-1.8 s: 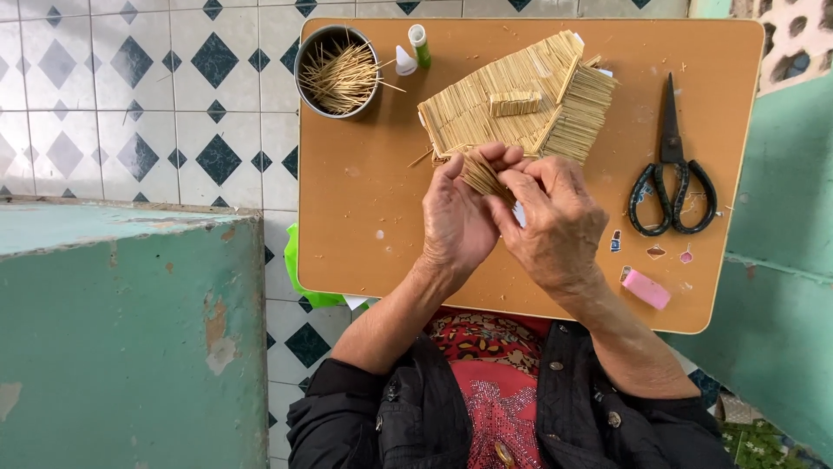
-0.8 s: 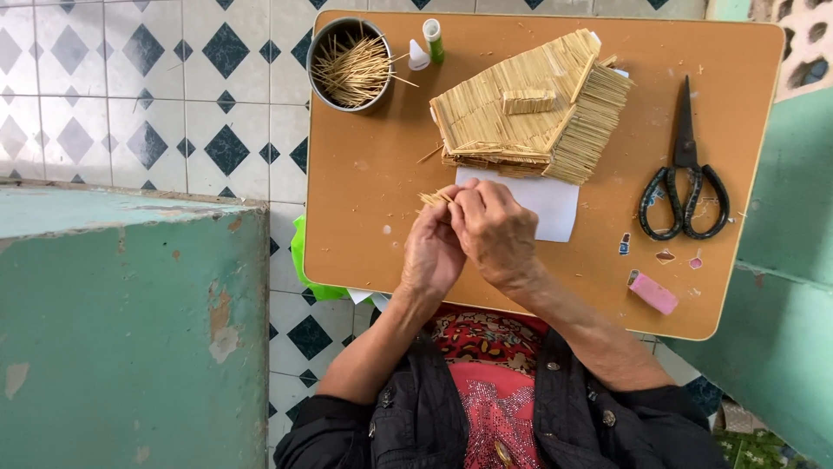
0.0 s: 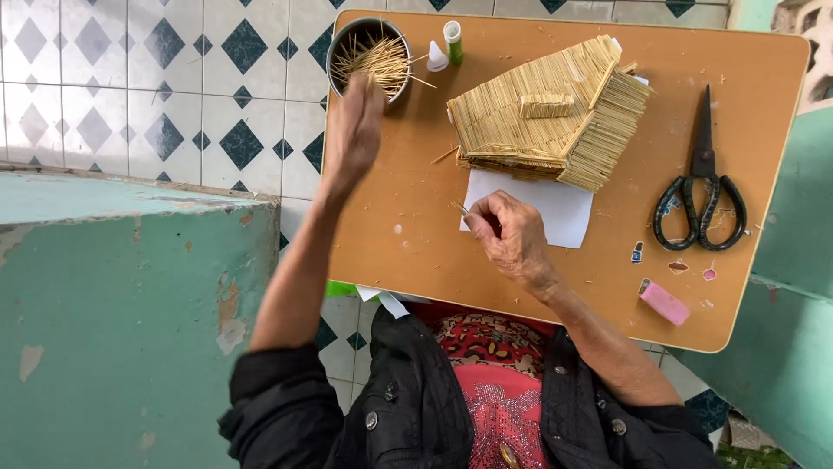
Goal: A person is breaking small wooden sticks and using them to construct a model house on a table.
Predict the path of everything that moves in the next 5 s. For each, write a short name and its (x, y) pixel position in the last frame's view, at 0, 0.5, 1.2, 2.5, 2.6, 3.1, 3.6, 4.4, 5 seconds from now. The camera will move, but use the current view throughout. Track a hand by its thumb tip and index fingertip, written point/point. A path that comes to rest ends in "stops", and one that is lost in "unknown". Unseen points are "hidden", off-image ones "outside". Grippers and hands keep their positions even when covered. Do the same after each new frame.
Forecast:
small bunch of toothpicks: (463, 211) (467, 213) (486, 194) (507, 172) (508, 174) (507, 183) (495, 210) (516, 155) (505, 157)
left hand: (374, 81)/(369, 108) (356, 64)/(368, 53) (394, 110)/(396, 106) (457, 172)/(465, 151) (506, 194)/(513, 185) (515, 186)/(517, 186) (496, 215)/(497, 214) (506, 179)/(514, 184) (503, 170)/(515, 163)
right hand: (471, 216)/(476, 223) (475, 218)/(483, 225) (490, 198)/(496, 207) (508, 162)/(505, 170) (514, 158)/(511, 167) (505, 183)/(510, 177) (498, 210)/(499, 207) (502, 159)/(511, 155) (495, 145)/(505, 144)

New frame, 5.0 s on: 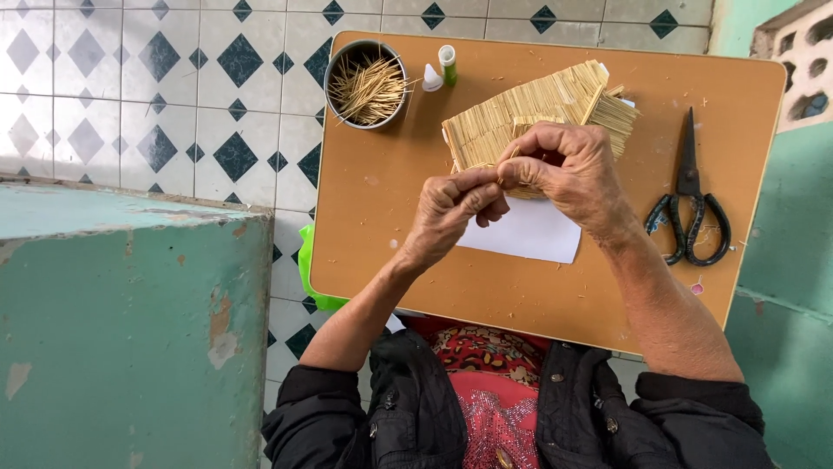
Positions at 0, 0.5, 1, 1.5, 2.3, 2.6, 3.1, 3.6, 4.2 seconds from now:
small bunch of toothpicks: (501, 176) (500, 171) (501, 169) (494, 168) (485, 158) (461, 132) (390, 94) (424, 113) (436, 115)
left hand: (499, 188)/(510, 182) (436, 150)/(448, 147) (376, 92)/(369, 89) (362, 73)/(363, 82) (345, 60)/(348, 63) (336, 57)/(341, 59) (378, 77)/(386, 74) (412, 96)/(418, 97) (358, 55)/(362, 57)
right hand: (492, 165)/(502, 164) (497, 157)/(503, 157) (500, 158)/(508, 159) (493, 152)/(501, 156) (479, 143)/(484, 150) (462, 116)/(461, 123) (385, 85)/(391, 99) (413, 112)/(437, 133) (431, 124)/(441, 136)

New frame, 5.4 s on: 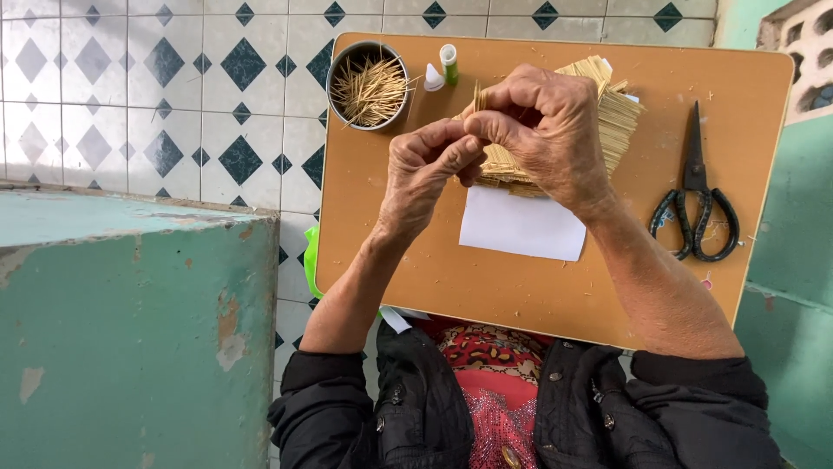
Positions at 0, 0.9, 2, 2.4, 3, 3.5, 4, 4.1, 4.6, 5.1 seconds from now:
pink rectangular lighter: hidden hidden (652, 306) (652, 306) (652, 306) (652, 306) (651, 308) (652, 310) (794, 88) (734, 65)
small bunch of toothpicks: (475, 111) (481, 128) (481, 148) (480, 140) (498, 152) (513, 178) (538, 148) (563, 132) (658, 110) (649, 105)
left hand: (475, 141)/(485, 134) (476, 143)/(490, 149) (478, 159)/(491, 163) (470, 148)/(486, 140) (498, 163)/(512, 160) (514, 191)/(525, 196) (535, 164)/(547, 165) (555, 152)/(565, 157) (641, 130)/(650, 140) (640, 120)/(653, 128)
right hand: (462, 116)/(474, 111) (464, 125)/(468, 100) (475, 138)/(475, 132) (464, 118)/(474, 124) (487, 144)/(493, 143) (615, 147)/(622, 122) (648, 329)/(661, 293) (645, 326)/(661, 304) (712, 111)/(723, 76) (656, 62)/(673, 74)

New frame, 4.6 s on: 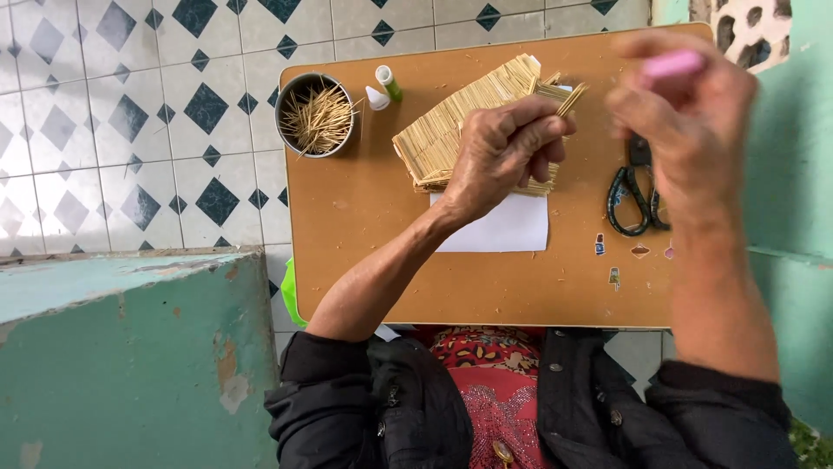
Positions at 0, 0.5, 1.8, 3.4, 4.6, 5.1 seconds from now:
pink rectangular lighter: (672, 66) (620, 53) (739, 25) (708, 53) (578, 276) (578, 276)
small bunch of toothpicks: (569, 102) (565, 97) (592, 70) (637, 65) (618, 73) (665, 55)
left hand: (557, 123)/(569, 130) (559, 112)/(574, 117) (572, 101)/(585, 105) (606, 90)/(606, 100) (593, 102)/(607, 101) (616, 88)/(622, 50)
right hand: (615, 95)/(621, 61) (561, 57)/(581, 64) (708, 54)/(697, 55) (752, 25)/(748, 65) (600, 61)/(605, 52) (671, 33)/(651, 51)

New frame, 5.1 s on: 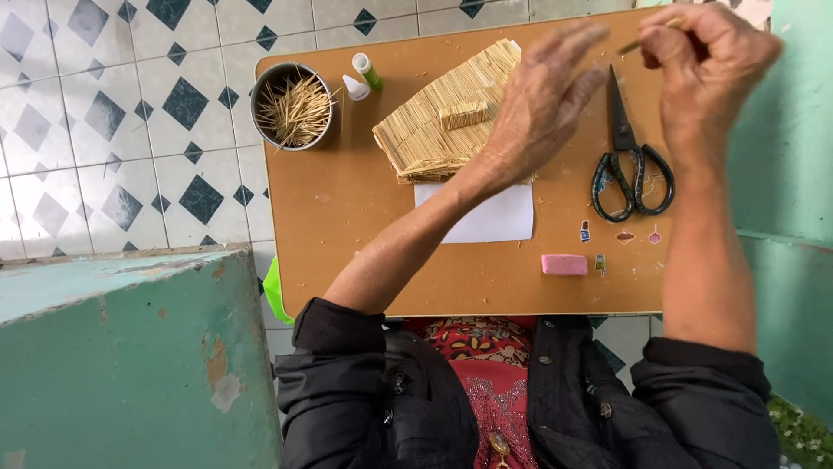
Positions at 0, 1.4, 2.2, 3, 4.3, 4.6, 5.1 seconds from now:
black scissors: (626, 151) (626, 151) (633, 159) (683, 86) (673, 21) stops
small bunch of toothpicks: (648, 36) (671, 59) (645, 68) (640, 7) hidden hidden hidden
left hand: (599, 72)/(604, 33) (651, 82)/(653, 88) (625, 91)/(623, 108) (632, 24)/(621, 43) outside/(579, 4) outside outside
right hand: (653, 13)/(634, 32) (649, 58)/(656, 57) (633, 193)/(652, 162) (660, 115)/(667, 65) (641, 38)/(648, 11) (637, 31)/(664, 9) (644, 33)/(648, 5)

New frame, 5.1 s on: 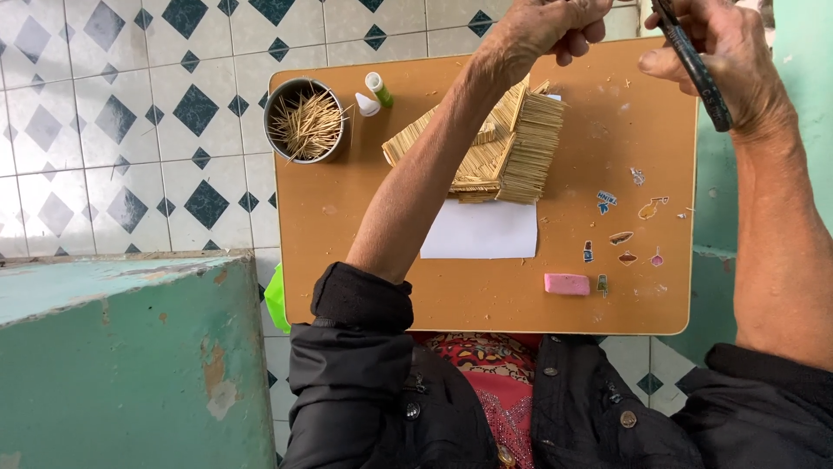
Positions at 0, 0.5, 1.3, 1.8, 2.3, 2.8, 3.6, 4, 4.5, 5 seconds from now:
black scissors: (683, 50) (665, 54) (682, 46) (697, 51) (656, 68) (667, 54) (679, 65) (688, 67) (684, 62) (680, 54)
small bunch of toothpicks: hidden (614, 2) (626, 7) (634, 55) (601, 82) (611, 19) (602, 32) (604, 35) (599, 37) (595, 29)
left hand: (602, 2)/(598, 18) (601, 11)/(601, 26) (610, 10)/(629, 18) (610, 57)/(595, 68) (588, 76)/(598, 44) (611, 36)/(626, 24) (610, 32)/(593, 58) (609, 35)/(608, 55) (603, 33)/(623, 24) (600, 27)/(622, 28)
right hand: (652, 63)/(655, 37) (648, 76)/(640, 59) (654, 53)/(653, 50) (643, 31)/(665, 18) (596, 88)/(623, 40) (610, 33)/(654, 24) (661, 96)/(646, 50) (660, 108)/(659, 45) (651, 111)/(665, 30) (641, 99)/(656, 30)

